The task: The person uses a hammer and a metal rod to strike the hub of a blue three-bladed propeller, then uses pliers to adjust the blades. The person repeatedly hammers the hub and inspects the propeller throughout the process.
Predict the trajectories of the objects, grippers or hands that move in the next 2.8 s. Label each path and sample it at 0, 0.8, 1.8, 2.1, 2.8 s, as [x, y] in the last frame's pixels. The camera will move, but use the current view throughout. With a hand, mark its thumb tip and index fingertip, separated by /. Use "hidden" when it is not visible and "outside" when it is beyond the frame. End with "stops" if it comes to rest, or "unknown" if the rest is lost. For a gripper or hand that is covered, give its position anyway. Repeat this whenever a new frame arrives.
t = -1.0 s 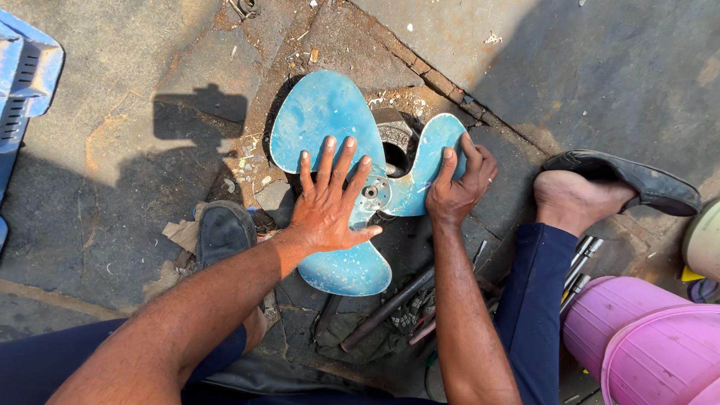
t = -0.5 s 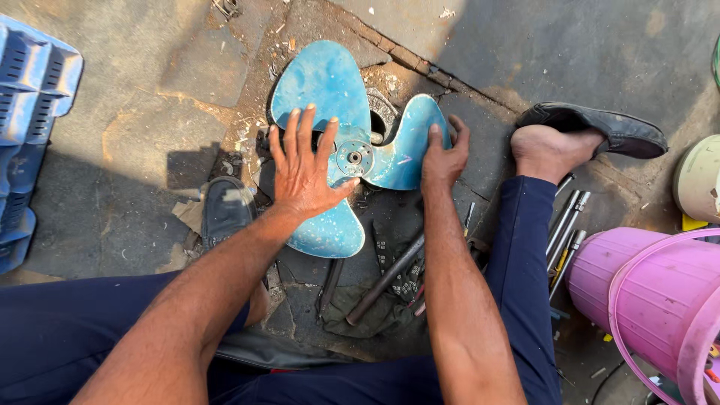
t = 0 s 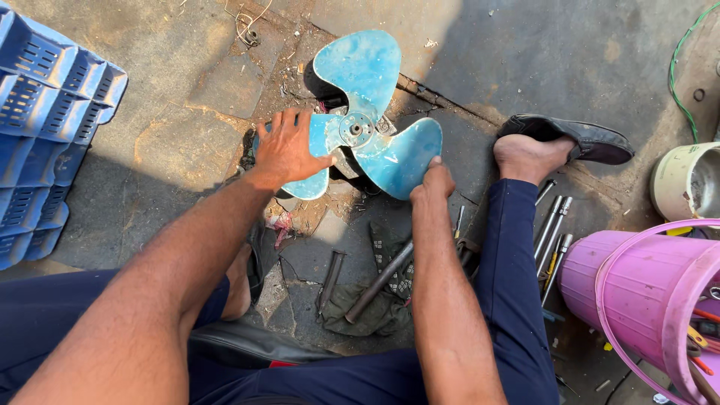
blue three-bladed propeller: [356, 128] [351, 139] [360, 144] stops
short metal rod: [330, 281] [330, 281] [342, 277] [340, 225] [360, 123]
left hand: [329, 166]/[305, 112] [266, 183]/[290, 150] [306, 215]/[310, 182] [352, 220]/[333, 222] [371, 143]/[365, 127]
right hand: [436, 156]/[432, 155] [412, 191]/[418, 190] [337, 269]/[353, 266] [345, 234]/[353, 223] [395, 249]/[413, 253]

